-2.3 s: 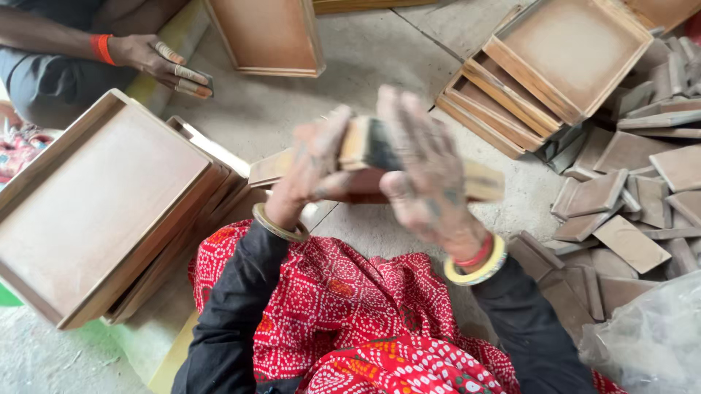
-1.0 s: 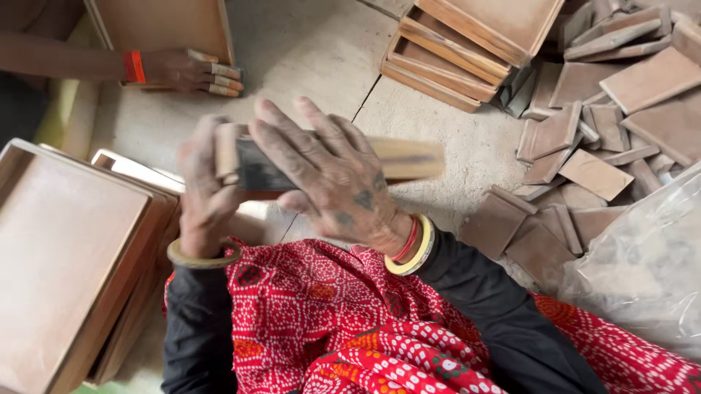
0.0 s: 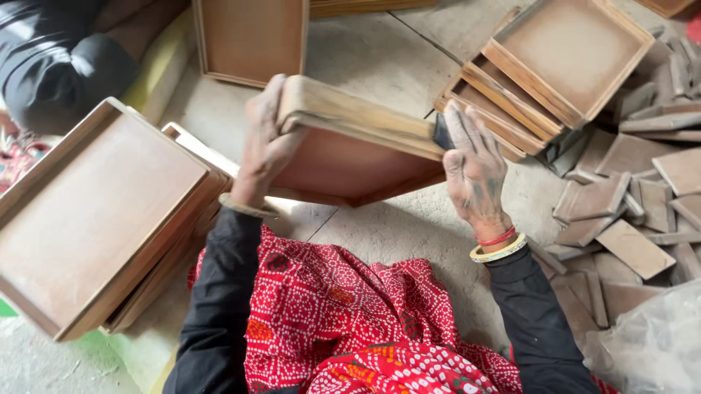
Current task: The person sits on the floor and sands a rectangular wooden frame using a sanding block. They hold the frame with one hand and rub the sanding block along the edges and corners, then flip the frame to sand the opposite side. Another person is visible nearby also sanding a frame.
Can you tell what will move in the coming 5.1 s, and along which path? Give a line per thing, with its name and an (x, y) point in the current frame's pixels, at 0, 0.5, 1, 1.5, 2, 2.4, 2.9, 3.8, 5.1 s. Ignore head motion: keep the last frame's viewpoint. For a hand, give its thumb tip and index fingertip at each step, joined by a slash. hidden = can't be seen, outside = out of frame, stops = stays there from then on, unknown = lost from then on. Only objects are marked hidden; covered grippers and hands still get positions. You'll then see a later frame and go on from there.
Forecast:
rectangular wooden tray frame: (353, 148) (354, 146) (378, 173) (379, 182) (364, 176) (363, 173) (356, 166) (343, 178) (326, 184)
dark sandpaper sanding block: (444, 131) (438, 125) (538, 132) (376, 157) (365, 112) (378, 154) (397, 153) (463, 166) (431, 171)
left hand: (309, 113)/(289, 71) (307, 108)/(298, 87) (288, 169)/(269, 155) (355, 180)/(358, 150) (342, 172)/(349, 130) (332, 158)/(327, 127) (323, 146)/(306, 115) (276, 156)/(257, 144) (270, 178)/(247, 162)
right hand: (444, 148)/(446, 102) (440, 144)/(444, 92) (545, 171)/(526, 111) (395, 200)/(390, 135) (389, 173)/(383, 94) (379, 190)/(372, 119) (389, 186)/(400, 122) (463, 192)/(467, 153) (442, 186)/(432, 141)

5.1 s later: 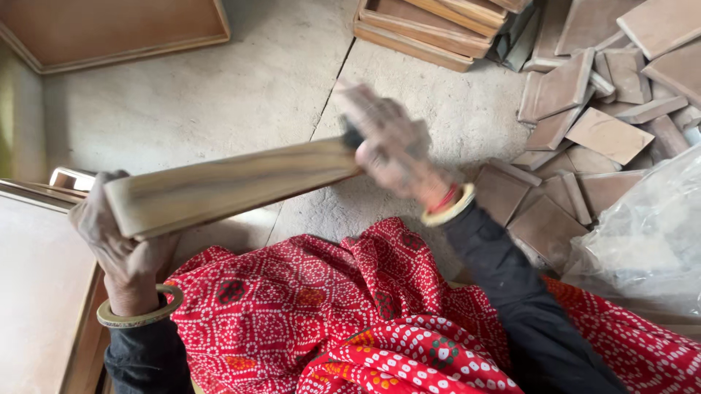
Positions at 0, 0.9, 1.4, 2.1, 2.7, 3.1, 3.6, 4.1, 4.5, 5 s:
rectangular wooden tray frame: (241, 188) (260, 162) (285, 148) (287, 155) (266, 181) (359, 141) (294, 168) (306, 183) (319, 181) (332, 161)
dark sandpaper sanding block: (352, 134) (403, 115) (289, 109) (234, 132) (406, 92) (509, 65) (372, 117) (310, 191) (245, 182) (290, 166)
left hand: (160, 218)/(134, 201) (167, 161)/(134, 142) (242, 126)/(218, 86) (219, 159)/(174, 116) (142, 224)/(134, 214) (270, 206)/(231, 162) (250, 172)/(221, 139) (286, 191)/(269, 147) (273, 189)/(260, 134) (253, 174)/(240, 138)
right hand: (367, 151)/(343, 93) (408, 117)/(405, 77) (326, 141)/(308, 61) (267, 143)/(233, 79) (422, 95)/(392, 76) (534, 69)/(486, 19) (381, 120)/(374, 50) (322, 199)/(291, 111) (284, 202)/(257, 126) (317, 184)/(298, 118)

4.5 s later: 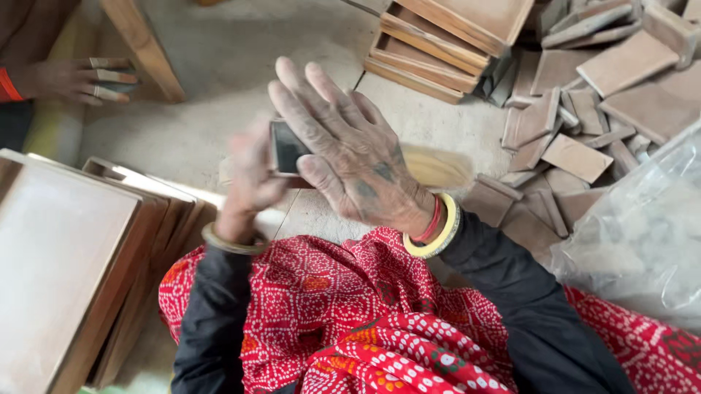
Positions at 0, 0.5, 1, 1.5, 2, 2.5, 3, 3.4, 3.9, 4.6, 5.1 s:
rectangular wooden tray frame: (340, 166) (349, 156) (307, 155) (341, 143) (352, 141) (329, 121) (343, 114) (363, 138) (347, 118) (355, 137) (321, 134)
dark sandpaper sanding block: (289, 148) (320, 146) (419, 99) (403, 109) (369, 93) (391, 89) (420, 78) (347, 50) (430, 78) (400, 68) (346, 92)
left hand: (301, 170)/(295, 124) (281, 161)/(276, 129) (241, 158)/(215, 150) (291, 148)/(280, 121) (339, 132)/(319, 82) (308, 95)/(290, 60) (307, 80)/(286, 65) (383, 107)/(370, 86) (298, 95)/(269, 83) (304, 164)/(282, 95) (291, 120)/(276, 89)
right hand: (316, 169)/(305, 104) (340, 164)/(332, 107) (436, 108)/(404, 90) (414, 126)/(411, 71) (393, 112)/(386, 49) (402, 96)/(404, 40) (422, 72)/(420, 26) (362, 49)/(352, 9) (451, 85)/(434, 58) (414, 80)/(393, 29) (352, 98)/(339, 43)

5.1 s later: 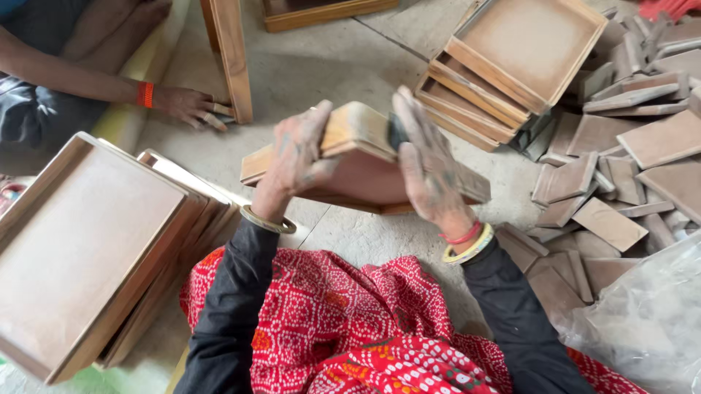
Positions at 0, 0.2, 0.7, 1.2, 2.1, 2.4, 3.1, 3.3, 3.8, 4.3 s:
rectangular wooden tray frame: (364, 164) (367, 181) (369, 173) (330, 178) (393, 198) (398, 199) (388, 194) (411, 197) (365, 203) (398, 197)
dark sandpaper sanding block: (398, 131) (350, 127) (344, 118) (435, 156) (513, 163) (501, 161) (508, 156) (453, 162) (484, 168) (487, 145)
left hand: (339, 147)/(331, 118) (347, 173)/(345, 148) (361, 166)/(356, 142) (266, 161)/(252, 144) (319, 191)/(305, 170) (332, 194)/(320, 187) (322, 188)/(315, 179) (341, 194)/(329, 177) (278, 211)/(273, 217) (324, 223)/(300, 158)
right hand: (403, 138)/(399, 88) (377, 150)/(372, 96) (375, 147)/(370, 97) (450, 165)/(445, 142) (520, 170)/(519, 149) (509, 172)/(511, 147) (512, 166)/(515, 144) (465, 178)/(466, 151) (492, 174)/(470, 162) (504, 157)/(495, 115)

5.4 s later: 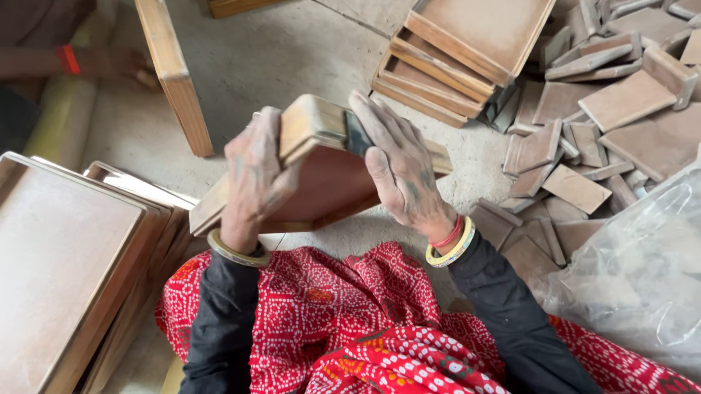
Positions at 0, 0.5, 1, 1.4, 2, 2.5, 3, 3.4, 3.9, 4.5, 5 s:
rectangular wooden tray frame: (320, 170) (308, 163) (320, 162) (371, 162) (361, 149) (360, 158) (330, 132) (330, 168) (332, 177) (327, 161) (337, 150)
dark sandpaper sanding block: (359, 131) (416, 127) (457, 141) (501, 108) (435, 120) (353, 144) (510, 155) (447, 186) (419, 213) (430, 203) (367, 209)
left hand: (293, 150)/(281, 132) (280, 118)/(256, 102) (242, 140)/(229, 133) (303, 152)/(279, 136) (306, 118)/(287, 100) (315, 138)/(287, 122) (277, 160)/(275, 162) (277, 167)/(283, 166) (290, 184)/(272, 177) (278, 137)/(264, 133) (311, 154)/(314, 121)
right hand: (363, 148)/(352, 90) (427, 139)/(420, 103) (485, 135)/(456, 116) (513, 129)/(495, 102) (454, 126)/(437, 118) (370, 153)/(349, 138) (502, 147)/(508, 156) (439, 182)/(442, 178) (410, 208)/(417, 207) (421, 196)/(424, 192) (378, 210)/(365, 206)

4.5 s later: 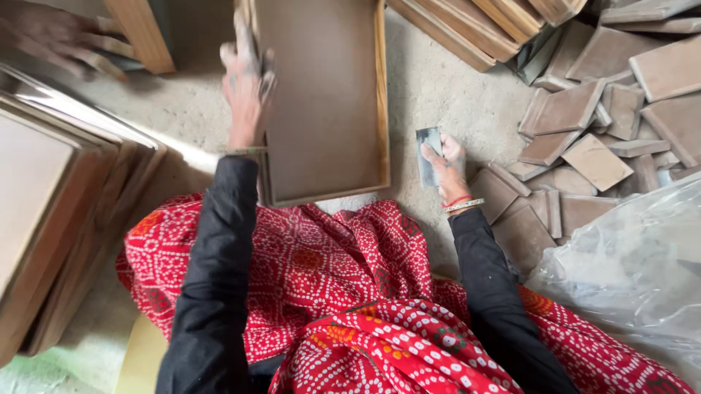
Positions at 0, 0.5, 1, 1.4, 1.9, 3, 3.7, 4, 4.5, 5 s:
rectangular wooden tray frame: (320, 93) (341, 88) (342, 79) (341, 75) (343, 77) (367, 82) (370, 91) (366, 87) (330, 82) (327, 85)
dark sandpaper sanding block: (430, 155) (363, 158) (325, 168) (332, 159) (333, 161) (385, 124) (408, 86) (404, 83) (368, 75) (380, 74)
left hand: (260, 54)/(241, 46) (306, 89)/(315, 44) (283, 116)/(287, 65) (279, 113)/(284, 62) (283, 115)/(290, 68) (361, 147)/(342, 53) (364, 159)/(365, 77) (361, 150)/(367, 68) (351, 131)/(312, 37) (347, 135)/(321, 46)
right hand: (421, 147)/(425, 142) (375, 160)/(361, 154) (324, 183)/(320, 171) (335, 174)/(329, 158) (335, 164)/(337, 155) (381, 125)/(404, 112) (403, 79)/(420, 78) (397, 79)/(416, 78) (362, 72)/(381, 63) (375, 74)/(384, 74)

